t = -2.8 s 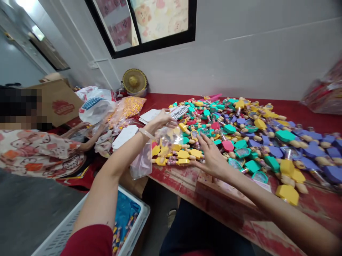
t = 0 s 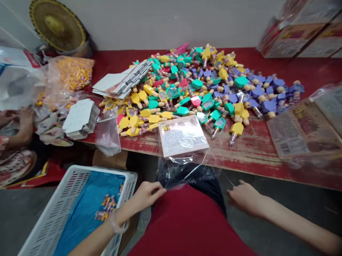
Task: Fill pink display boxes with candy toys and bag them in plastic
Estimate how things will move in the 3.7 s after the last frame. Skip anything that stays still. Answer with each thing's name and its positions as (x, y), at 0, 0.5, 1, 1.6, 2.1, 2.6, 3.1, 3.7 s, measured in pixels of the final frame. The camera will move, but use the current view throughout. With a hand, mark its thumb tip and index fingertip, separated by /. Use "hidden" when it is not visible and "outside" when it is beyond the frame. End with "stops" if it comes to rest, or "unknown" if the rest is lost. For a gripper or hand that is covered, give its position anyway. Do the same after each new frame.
left hand: (164, 181)/(162, 186) (158, 179)/(162, 189) (162, 177)/(164, 191) (164, 178)/(163, 189) (152, 173)/(150, 167) (164, 176)/(176, 173) (164, 178)/(171, 175) (150, 153)/(153, 162)
right hand: (225, 186)/(225, 188) (164, 188)/(163, 186) (163, 190)/(165, 188) (162, 190)/(165, 191) unknown

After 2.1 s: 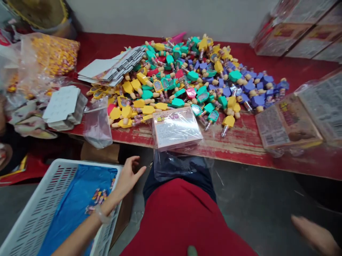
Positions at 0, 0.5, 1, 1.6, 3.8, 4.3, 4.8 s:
closed pink display box: (177, 129) (177, 129) (177, 129) (177, 135) outside (269, 121) (269, 121)
clear plastic bag: (179, 142) (179, 141) (179, 141) (177, 139) outside (275, 120) (275, 120)
left hand: (145, 165)/(144, 159) (158, 167)/(170, 164) (158, 169)/(165, 166) (144, 144)/(147, 153) (193, 113)/(190, 112) (129, 81)/(126, 77) (127, 80)/(125, 83)

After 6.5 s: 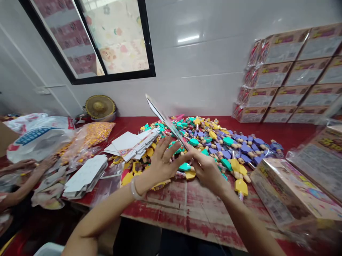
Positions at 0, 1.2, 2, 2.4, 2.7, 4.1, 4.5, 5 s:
folding pink display box with white interior: (170, 127) (173, 161) (181, 161) (180, 164) (179, 164) (224, 187) (188, 156) (185, 152)
left hand: (180, 159)/(192, 156) (175, 196)/(183, 185) (136, 179)/(126, 160) (164, 169)/(157, 158) (160, 172)/(152, 157) (203, 208)/(202, 194) (197, 207)/(194, 192) (102, 174)/(100, 171)
right hand: (190, 158)/(182, 149) (220, 176)/(210, 154) (196, 158)/(200, 150) (210, 154)/(198, 154) (198, 166)/(196, 153) (221, 197)/(218, 194) (208, 185)/(206, 189) (214, 192)/(213, 187)

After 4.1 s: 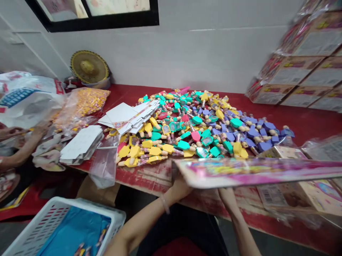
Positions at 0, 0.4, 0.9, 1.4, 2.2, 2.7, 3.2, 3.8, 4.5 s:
folding pink display box with white interior: (224, 173) (189, 136) (187, 132) stops
pink cardboard insert: (82, 142) (82, 142) (82, 142) (76, 130) (171, 188) (192, 206) (187, 171) (183, 166) (188, 166)
left hand: (196, 184)/(196, 172) (189, 182)/(188, 168) (95, 146)/(93, 143) (73, 142)/(73, 141) (164, 178)/(170, 184) (179, 189)/(177, 188) (173, 174)/(165, 177) (165, 160)/(160, 159) (183, 160)/(184, 157)
right hand: (216, 179)/(213, 174) (205, 166)/(202, 168) (208, 172)/(209, 167) (204, 177)/(206, 171) (175, 173)/(168, 173) (185, 193)/(184, 184) (209, 162)/(208, 160) (200, 158)/(206, 154) (216, 156)/(221, 157)

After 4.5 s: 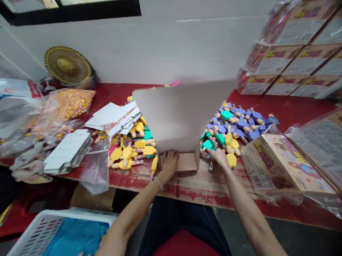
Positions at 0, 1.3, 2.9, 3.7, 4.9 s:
folding pink display box with white interior: (179, 128) (178, 129) (177, 129) (171, 122) (169, 128)
green candy toy: (213, 153) (166, 153) (163, 151) (162, 152) (161, 155)
left hand: (177, 156)/(178, 153) (177, 178)/(179, 176) (164, 143)/(164, 145) (160, 145)/(159, 150) (161, 146)/(160, 148)
right hand: (210, 149)/(214, 149) (161, 158)/(166, 151) (197, 180)/(196, 181) unknown

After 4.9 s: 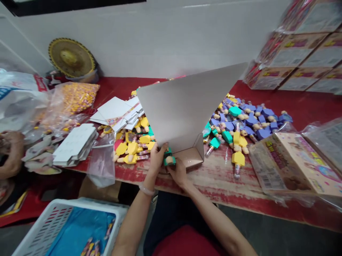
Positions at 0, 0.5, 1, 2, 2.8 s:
folding pink display box with white interior: (179, 124) (179, 125) (181, 124) (185, 124) (192, 123)
green candy toy: (167, 151) (167, 151) (168, 150) (170, 148) (176, 149)
green candy toy: (170, 161) (169, 158) (167, 160) (174, 156) (178, 155)
green candy toy: (214, 144) (214, 144) (214, 144) (224, 156) (181, 171)
right hand: (170, 166)/(171, 163) (168, 162)/(169, 160) (167, 165)/(168, 162) (217, 160)/(225, 157) (188, 170)/(183, 164)

